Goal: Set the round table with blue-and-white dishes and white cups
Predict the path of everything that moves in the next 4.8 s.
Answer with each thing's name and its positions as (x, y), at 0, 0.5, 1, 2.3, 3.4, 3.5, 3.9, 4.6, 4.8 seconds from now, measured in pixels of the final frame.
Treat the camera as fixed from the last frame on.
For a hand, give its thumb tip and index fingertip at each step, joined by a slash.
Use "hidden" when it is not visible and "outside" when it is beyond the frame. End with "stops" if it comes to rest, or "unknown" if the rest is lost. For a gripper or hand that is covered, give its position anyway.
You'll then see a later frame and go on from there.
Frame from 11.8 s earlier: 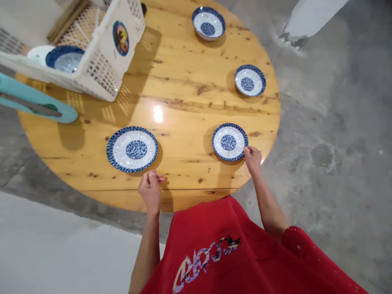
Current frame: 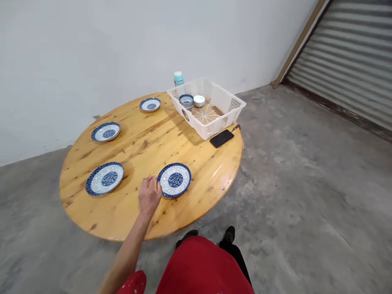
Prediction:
blue-and-white bowl: (186, 100) (186, 100) (186, 100) (185, 98) (193, 82) (195, 88) (226, 209) (184, 281) outside
left hand: (158, 184)/(159, 178) (205, 187)/(207, 183) (184, 142)/(183, 140) (185, 100)/(184, 104) (190, 89)/(187, 90) (192, 96)/(189, 95) (226, 217)/(214, 215) (181, 293)/(180, 288) outside

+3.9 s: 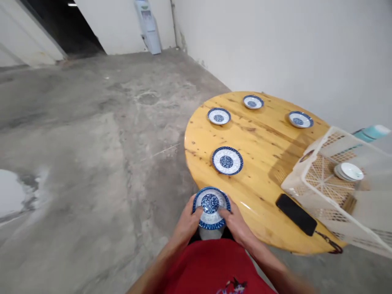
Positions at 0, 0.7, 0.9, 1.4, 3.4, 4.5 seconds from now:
blue-and-white bowl: (211, 207) (166, 178) (164, 154) (185, 129) (261, 126) (250, 141)
left hand: (205, 206)/(205, 195) (161, 175)/(163, 175) (161, 151)/(162, 152) (183, 122)/(185, 127) (260, 119)/(258, 119) (249, 129)/(248, 131)
right hand: (221, 210)/(217, 194) (174, 176)/(172, 167) (171, 154)/(172, 147) (186, 129)/(191, 126) (266, 127)/(266, 133) (252, 146)/(251, 147)

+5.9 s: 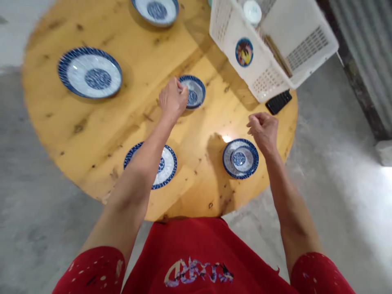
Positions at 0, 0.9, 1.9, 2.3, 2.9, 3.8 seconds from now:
blue-and-white bowl: (192, 91) (183, 90) (148, 167) stops
left hand: (184, 88)/(184, 90) (162, 90)/(164, 96) (129, 167)/(130, 173) (74, 219)/(86, 221) unknown
right hand: (251, 118)/(248, 122) (199, 93)/(206, 101) (164, 162)/(173, 170) (188, 201)/(190, 210) (157, 224)/(161, 227) outside

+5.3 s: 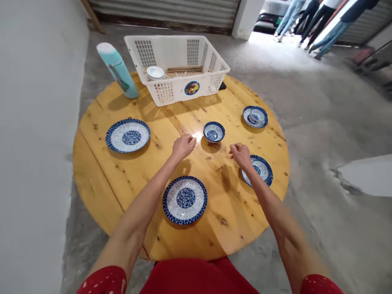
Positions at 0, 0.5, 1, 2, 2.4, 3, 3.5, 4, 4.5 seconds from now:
blue-and-white bowl: (214, 131) (214, 132) (216, 127) (189, 199) stops
blue-and-white bowl: hidden hidden (204, 135) (204, 135) (204, 135) (210, 131) (209, 133) (180, 140) (113, 130)
left hand: (195, 139)/(195, 144) (206, 130)/(202, 132) (204, 118)/(197, 127) (178, 197)/(173, 202) (177, 172)/(172, 179) (206, 133)/(205, 134) (204, 136)/(205, 135) (173, 143)/(175, 148) (112, 134)/(111, 140)
right hand: (231, 145)/(231, 150) (223, 135)/(224, 141) (226, 135)/(227, 139) (198, 205)/(203, 217) (214, 185)/(217, 197) (218, 140)/(218, 143) (218, 144)/(216, 145) (197, 149)/(195, 151) (143, 141)/(141, 144)

